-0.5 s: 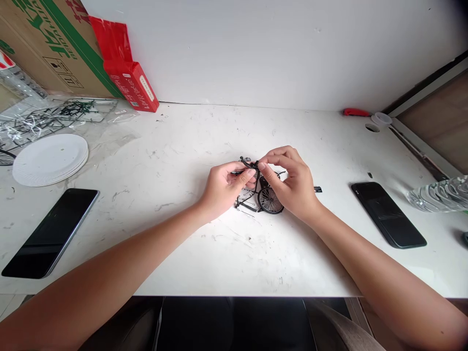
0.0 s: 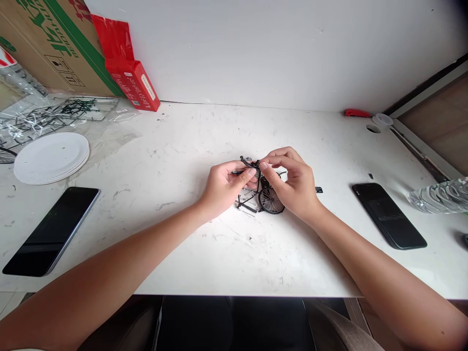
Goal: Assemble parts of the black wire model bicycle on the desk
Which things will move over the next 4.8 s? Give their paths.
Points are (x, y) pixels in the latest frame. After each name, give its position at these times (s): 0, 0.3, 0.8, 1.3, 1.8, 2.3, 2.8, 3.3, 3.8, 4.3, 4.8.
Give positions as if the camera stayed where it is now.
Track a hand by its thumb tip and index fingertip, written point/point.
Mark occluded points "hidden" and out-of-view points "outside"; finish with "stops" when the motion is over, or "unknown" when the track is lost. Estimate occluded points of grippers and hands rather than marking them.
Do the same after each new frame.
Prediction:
black model bicycle frame with handlebar: (248, 179) (248, 179) (248, 179) (248, 179) (247, 178) (242, 175) (223, 157) (226, 160) (229, 178) (232, 179) (234, 181)
small screwdriver: (247, 207) (247, 207) (247, 207) (247, 207) (247, 207) (247, 207) (236, 202) (238, 187) (273, 154) (277, 154) (281, 154)
left hand: (259, 169)/(258, 170) (259, 169)/(256, 170) (259, 168)/(256, 173) (260, 168)/(256, 173) (259, 167)/(254, 173) (253, 157)/(248, 166) (231, 138)/(228, 149) (232, 144)/(232, 152) (248, 164)/(242, 173) (248, 168)/(242, 175) (250, 170)/(243, 178)
right hand: (262, 166)/(258, 166) (267, 163)/(260, 162) (277, 161)/(260, 163) (275, 161)/(259, 165) (281, 158)/(259, 165) (293, 150)/(279, 153) (245, 211)/(250, 209) (249, 191)/(244, 187) (283, 153)/(278, 154) (279, 159)/(272, 159) (281, 158)/(272, 161)

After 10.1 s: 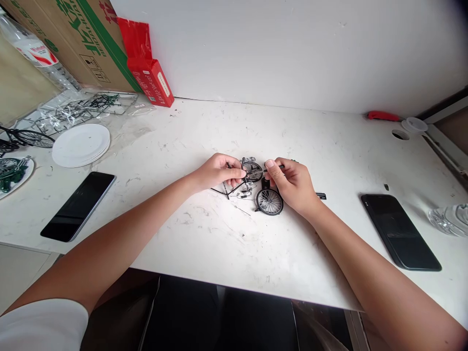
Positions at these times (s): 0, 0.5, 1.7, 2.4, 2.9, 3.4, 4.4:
right hand: (268, 164)/(270, 179) (266, 167)/(267, 170) (267, 165)/(267, 174) (264, 172)/(270, 176) (265, 173)/(269, 179) (263, 176)/(269, 180) (265, 167)/(268, 173)

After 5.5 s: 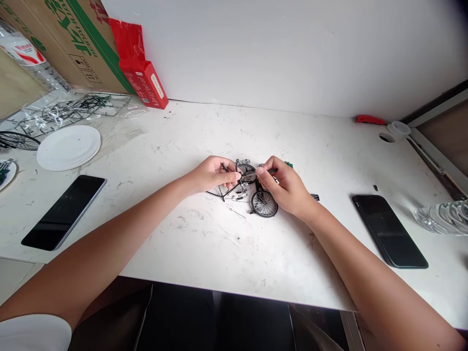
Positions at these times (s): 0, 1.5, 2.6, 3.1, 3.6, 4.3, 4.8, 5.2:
black model bicycle frame with handlebar: (226, 185) (225, 185) (227, 185) (223, 184) (202, 224) (206, 244) (205, 251) (205, 257)
small screwdriver: (264, 172) (263, 172) (264, 173) (263, 170) (256, 221) (240, 259) (233, 281) (232, 283)
left hand: (246, 179)/(236, 178) (245, 179)/(236, 179) (245, 177)/(237, 177) (245, 174)/(235, 176) (213, 231)/(216, 213) (201, 249)/(214, 241) (195, 253)/(212, 248) (191, 258)/(212, 257)
right hand: (258, 169)/(265, 177) (259, 167)/(263, 176) (259, 166)/(262, 175) (264, 163)/(268, 173) (254, 224)/(256, 229) (239, 269)/(235, 255) (234, 296)/(233, 282) (231, 296)/(228, 280)

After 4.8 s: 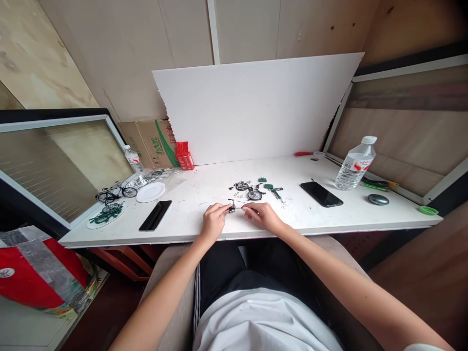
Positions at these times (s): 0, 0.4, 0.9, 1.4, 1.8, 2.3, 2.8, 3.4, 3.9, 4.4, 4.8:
small screwdriver: (244, 209) (243, 209) (243, 208) (241, 212) (243, 212) (266, 195) hidden hidden hidden hidden hidden
left hand: (226, 210)/(233, 204) (225, 211)/(234, 206) (227, 210)/(233, 205) (225, 213)/(235, 209) (226, 213)/(237, 210) (228, 213)/(234, 209) (233, 215)/(233, 207) (229, 210)/(219, 200) (230, 210)/(221, 200) (230, 210)/(218, 197) (231, 211)/(228, 207)
right hand: (244, 208)/(245, 216) (243, 206)/(243, 216) (243, 208)/(242, 214) (242, 209)/(242, 221) (243, 207)/(243, 220) (266, 194)/(265, 197) (259, 202)/(256, 196) (256, 204)/(255, 202) (257, 204)/(252, 198) (258, 204)/(252, 197) (257, 203)/(254, 202)

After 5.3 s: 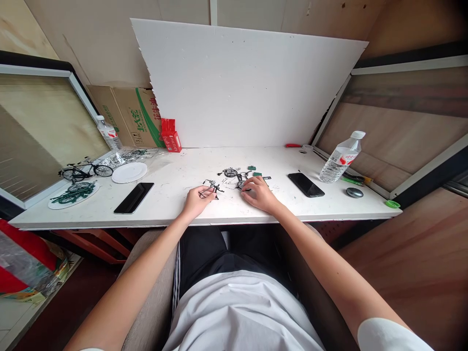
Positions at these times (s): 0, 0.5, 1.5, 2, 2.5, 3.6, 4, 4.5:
black spoked model wheel: (242, 184) (244, 185) (241, 180) (230, 187) (225, 193) (222, 190) (219, 186) (220, 187)
right hand: (243, 193)/(242, 192) (247, 187)/(247, 186) (245, 183)/(247, 180) (234, 192)/(237, 188) (232, 198)/(237, 198) (235, 189)/(234, 190) (242, 191)/(240, 190) (238, 195)/(234, 188)

